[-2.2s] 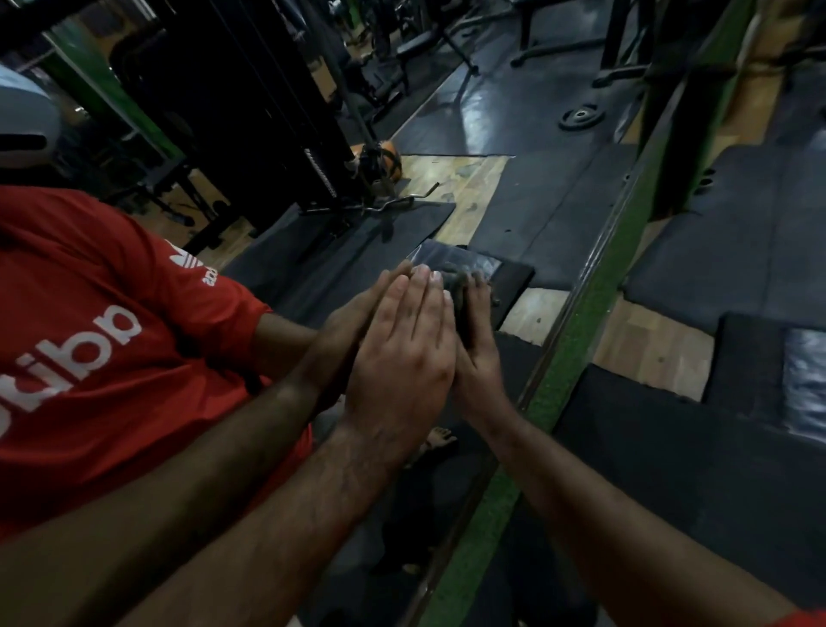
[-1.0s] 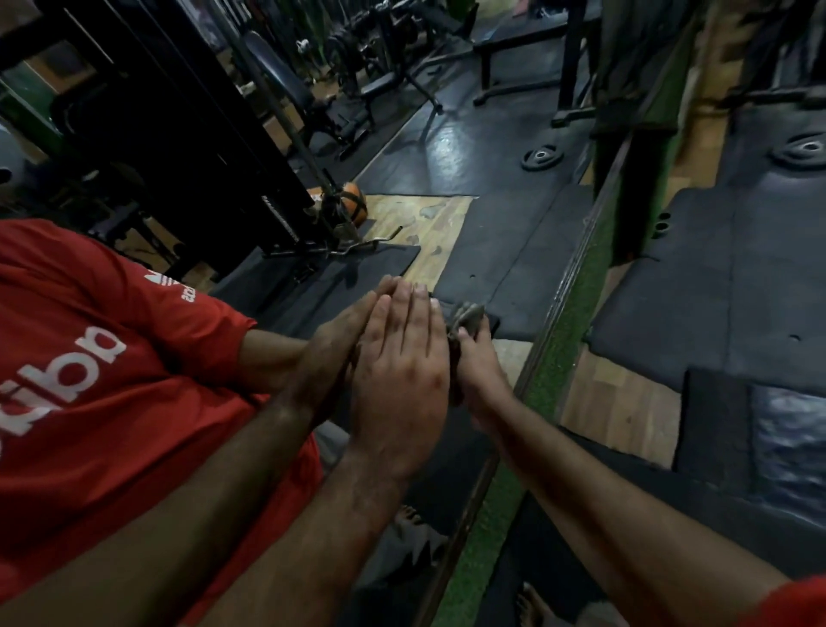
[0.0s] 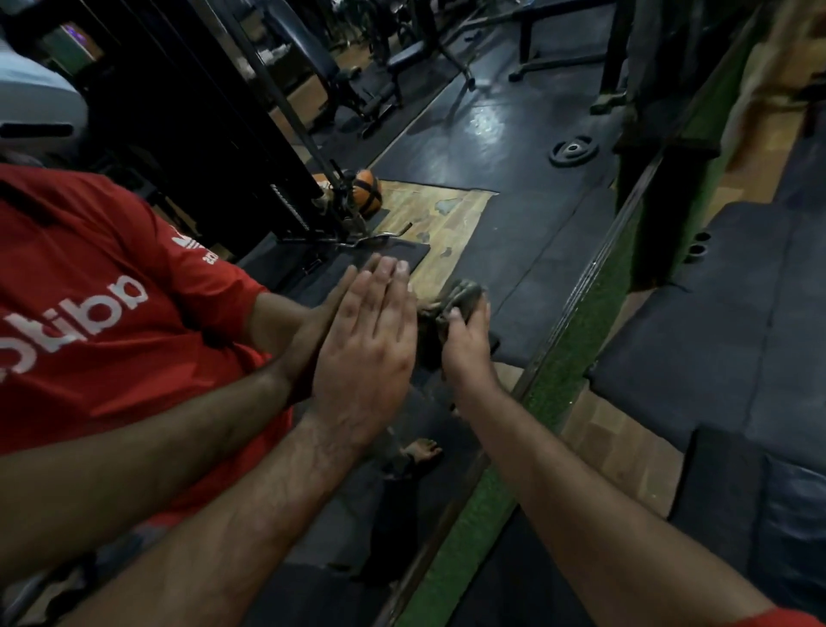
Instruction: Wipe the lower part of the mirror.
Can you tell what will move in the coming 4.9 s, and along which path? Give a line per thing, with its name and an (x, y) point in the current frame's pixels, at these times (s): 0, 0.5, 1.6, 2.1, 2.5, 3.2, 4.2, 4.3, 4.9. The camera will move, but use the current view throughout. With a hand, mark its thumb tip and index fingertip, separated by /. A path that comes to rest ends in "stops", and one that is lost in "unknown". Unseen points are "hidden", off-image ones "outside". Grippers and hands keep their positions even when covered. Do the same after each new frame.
grey-green cleaning cloth: (458, 305) (480, 256) (565, 174) (601, 146) (625, 99) (667, 18) (669, 44) (666, 56) (650, 107)
left hand: (399, 322)/(394, 267) (460, 271)/(456, 223) (581, 125)/(572, 102) (634, 81)/(624, 59) (668, 43)/(651, 44) (683, 13)/outside (679, 65)/(679, 33) (678, 74)/(678, 39) (657, 97)/(660, 69)
right hand: (448, 304)/(477, 287) (465, 274)/(489, 229) (563, 172)/(576, 165) (584, 150)/(592, 141) unknown

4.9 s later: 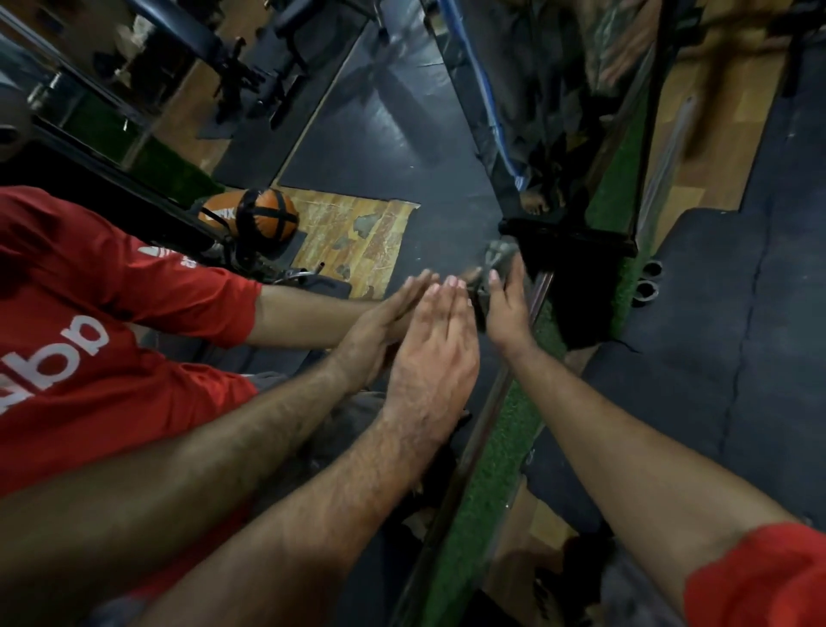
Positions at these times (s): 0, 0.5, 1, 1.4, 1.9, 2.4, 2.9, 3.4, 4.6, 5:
grey-green cleaning cloth: (497, 266) (449, 300) (424, 392) (409, 408) (395, 461) (372, 503) (342, 580) outside outside outside
left hand: (465, 340)/(465, 280) (420, 450)/(408, 383) (359, 554)/(341, 490) (348, 544)/(340, 482) outside/(299, 567) outside outside outside outside outside
right hand: (484, 268)/(502, 250) (435, 308)/(467, 272) (403, 399)/(438, 356) (387, 420)/(419, 371) (378, 478)/(411, 426) (354, 512)/(380, 468) (318, 595)/(350, 532) outside/(320, 574) outside outside

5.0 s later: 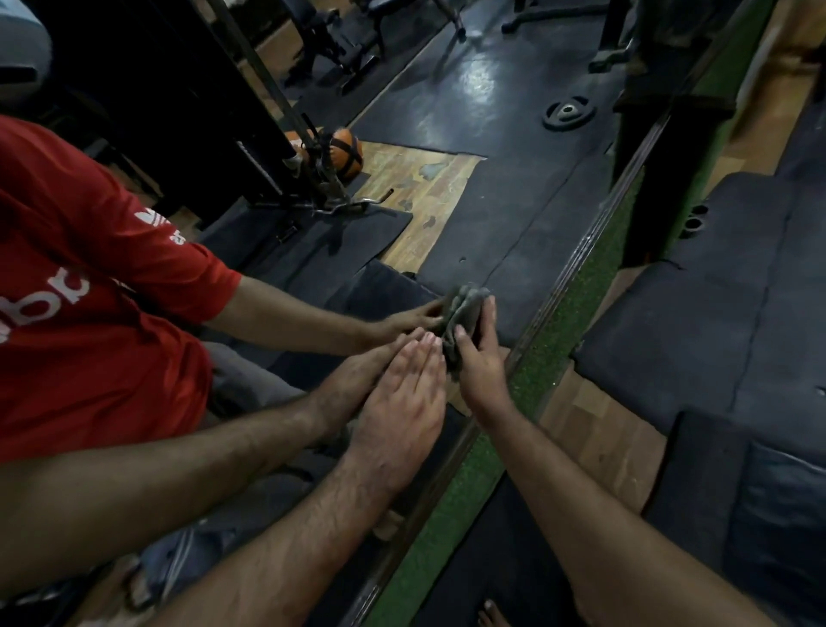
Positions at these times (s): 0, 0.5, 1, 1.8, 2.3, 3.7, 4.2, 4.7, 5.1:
grey-green cleaning cloth: (465, 318) (432, 365) (371, 473) outside outside outside outside outside outside
left hand: (440, 399)/(440, 341) (383, 469)/(381, 411) (293, 585)/(293, 522) outside outside outside outside outside outside
right hand: (452, 322)/(481, 289) (412, 374)/(445, 340) (338, 490)/(387, 438) outside/(247, 606) outside outside outside outside outside

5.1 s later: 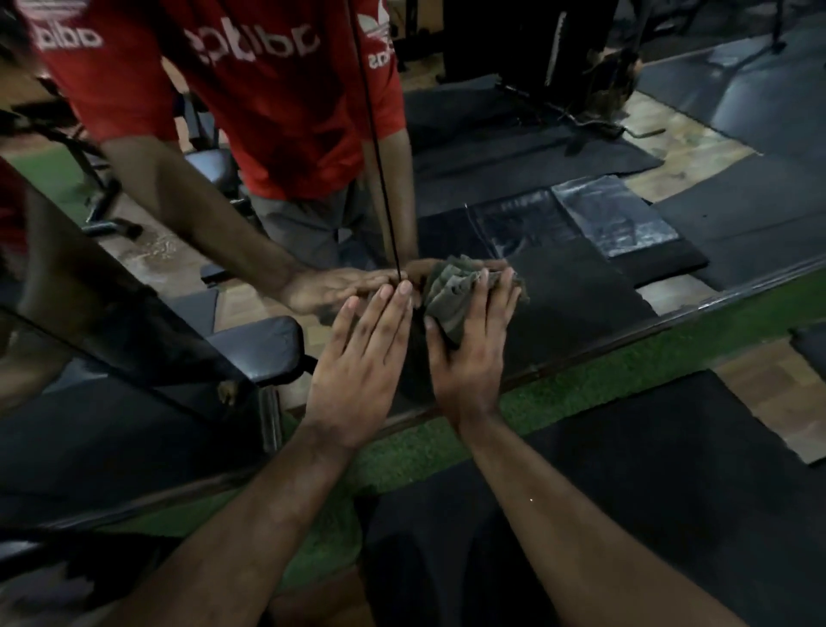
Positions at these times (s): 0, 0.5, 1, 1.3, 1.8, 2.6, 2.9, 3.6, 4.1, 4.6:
grey-green cleaning cloth: (465, 295) (451, 289) (428, 315) (397, 309) (337, 322) (239, 327) (226, 338) (272, 393) (303, 423) (319, 402)
left hand: (392, 342)/(402, 290) (398, 323)/(391, 286) (375, 339)/(352, 308) (336, 349)/(296, 331) (304, 360)/(259, 329) (191, 433)/(153, 395) (201, 445)/(161, 407) (255, 462)/(229, 431) (280, 473)/(256, 447) (302, 474)/(279, 437)
right hand: (429, 315)/(485, 273) (421, 312)/(444, 266) (406, 331)/(403, 295) (379, 328)/(368, 298) (312, 353)/(295, 312) (226, 359)/(192, 323) (209, 371)/(172, 343) (272, 421)/(238, 406) (316, 454)/(295, 444) (327, 426)/(308, 414)

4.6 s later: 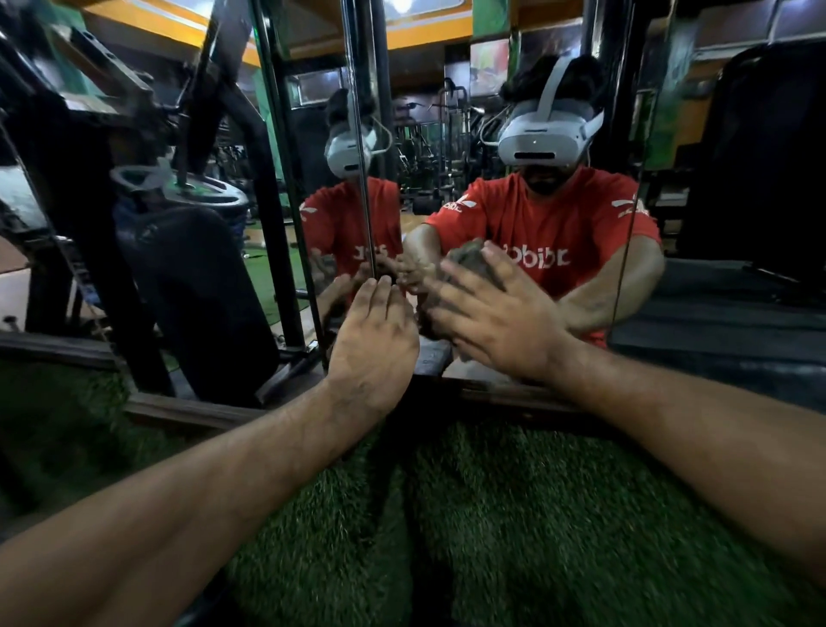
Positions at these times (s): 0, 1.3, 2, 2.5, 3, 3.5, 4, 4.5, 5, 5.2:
grey-green cleaning cloth: (462, 284) (498, 110) (506, 215) (512, 293) (515, 346) (553, 138) (507, 66) (540, 183) (536, 275) (555, 307)
left hand: (408, 324)/(406, 278) (412, 207)/(403, 160) (432, 217)/(413, 173) (446, 253)/(433, 203) (467, 244)/(445, 199) (452, 162)/(428, 113) (449, 167)/(422, 115) (465, 217)/(456, 162) (460, 273)/(444, 228) (471, 275)/(458, 231)
right hand: (455, 325)/(441, 299) (461, 157)/(459, 91) (482, 258)/(474, 203) (488, 332)/(478, 297) (504, 384)/(483, 349) (527, 187)/(520, 127) (490, 122)/(469, 57) (510, 233)/(501, 171) (504, 307)/(508, 253) (523, 336)/(521, 289)

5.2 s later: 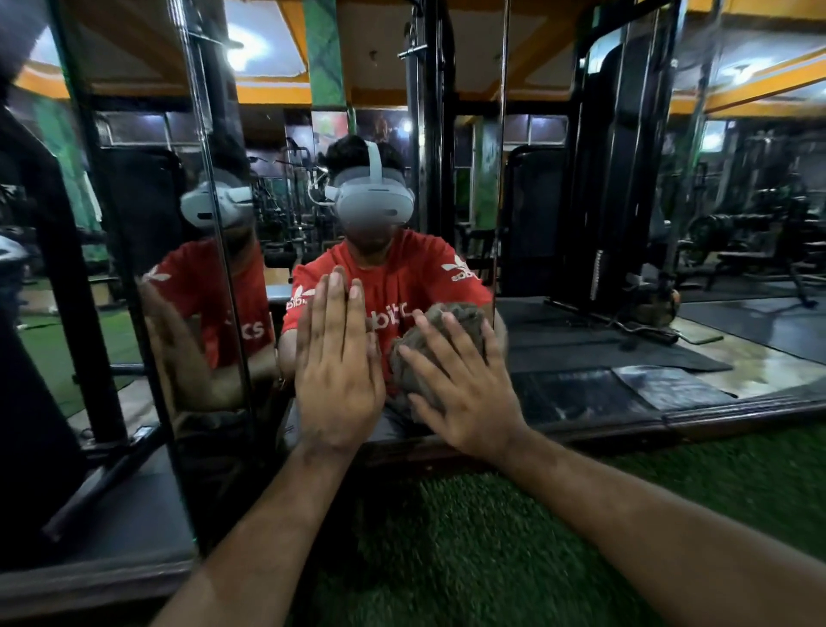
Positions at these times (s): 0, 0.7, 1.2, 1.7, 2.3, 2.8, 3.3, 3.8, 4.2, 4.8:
grey-green cleaning cloth: (443, 352) (467, 272) (453, 213) (507, 138) (519, 177) (511, 276) (502, 381) (532, 355) (585, 241) (615, 150)
left hand: (361, 329)/(343, 284) (394, 263)/(371, 213) (387, 247)/(363, 190) (407, 215)/(382, 157) (427, 235)/(411, 177) (440, 275)/(434, 223) (472, 311)/(468, 266) (491, 297)/(480, 250) (500, 267)/(488, 215) (518, 238)/(509, 185)
right hand: (416, 385)/(409, 338) (446, 314)/(430, 268) (432, 246)/(423, 188) (473, 160)/(471, 101) (476, 200)/(488, 136) (477, 309)/(477, 256) (460, 410)/(469, 362) (495, 380)/(499, 334) (550, 255)/(556, 207) (575, 150)/(601, 95)

